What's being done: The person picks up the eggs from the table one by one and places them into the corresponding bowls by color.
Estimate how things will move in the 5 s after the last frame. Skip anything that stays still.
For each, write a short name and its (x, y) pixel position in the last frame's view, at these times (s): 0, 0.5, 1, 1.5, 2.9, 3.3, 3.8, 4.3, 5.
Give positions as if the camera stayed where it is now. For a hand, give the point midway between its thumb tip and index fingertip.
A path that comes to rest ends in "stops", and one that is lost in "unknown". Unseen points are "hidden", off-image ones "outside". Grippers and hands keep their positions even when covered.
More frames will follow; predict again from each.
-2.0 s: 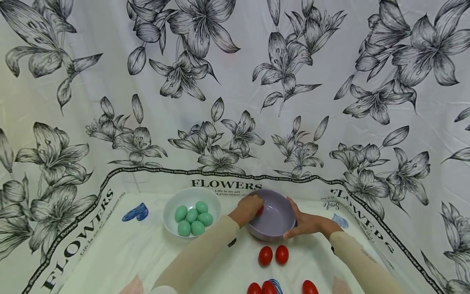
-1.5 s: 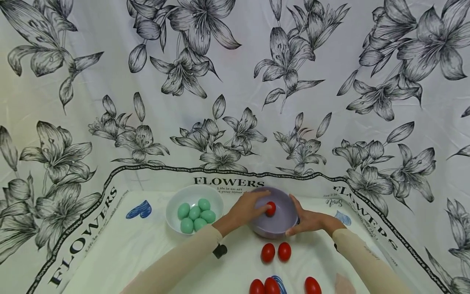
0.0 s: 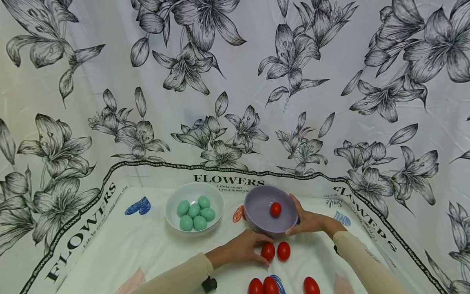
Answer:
red egg: (268, 252) (275, 235) (273, 200) (273, 203) stops
left hand: (268, 256) (273, 238) (273, 204) (271, 207) (268, 210) (272, 195) (266, 241) (259, 284) (258, 293)

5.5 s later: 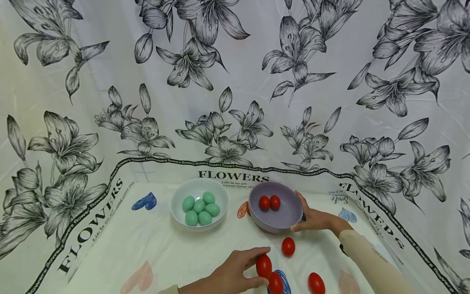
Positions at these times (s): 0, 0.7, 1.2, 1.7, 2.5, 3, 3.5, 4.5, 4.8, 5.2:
red egg: (264, 266) (282, 204) (286, 200) (286, 206) (283, 205) stops
red egg: (275, 284) (275, 284) (275, 284) (275, 284) (275, 284) (275, 284) (275, 284) (275, 284) (276, 284) (275, 273)
left hand: (266, 266) (283, 203) (286, 203) (282, 212) (277, 212) (282, 201) (283, 220) (278, 289) (279, 290) (278, 273)

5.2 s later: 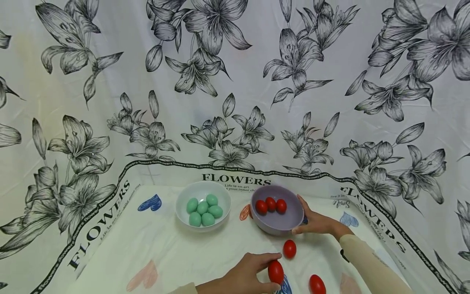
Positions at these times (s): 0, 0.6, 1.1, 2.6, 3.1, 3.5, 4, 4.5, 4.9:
red egg: (275, 272) (266, 213) (273, 213) hidden (272, 214) stops
left hand: (278, 272) (268, 215) (272, 216) (263, 218) (271, 214) (284, 222) (296, 252) (291, 253) (289, 251)

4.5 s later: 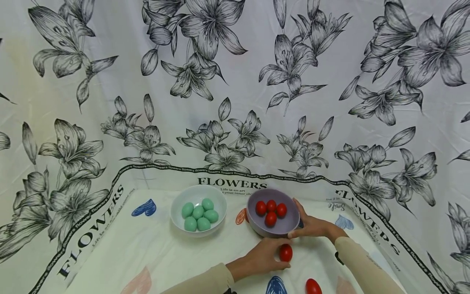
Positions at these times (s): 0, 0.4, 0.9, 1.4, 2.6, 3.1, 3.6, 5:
red egg: (286, 252) (285, 252) (285, 257) (286, 257) hidden hidden hidden (258, 217)
left hand: (288, 256) (286, 255) (285, 261) (286, 260) (260, 217) (261, 218) (270, 217) outside

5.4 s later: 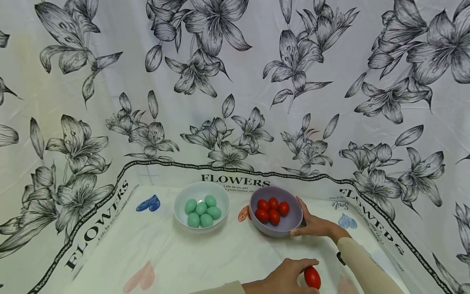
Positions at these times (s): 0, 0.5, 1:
red egg: (312, 278) (291, 223) (285, 219)
left hand: (316, 279) (294, 225) (286, 223)

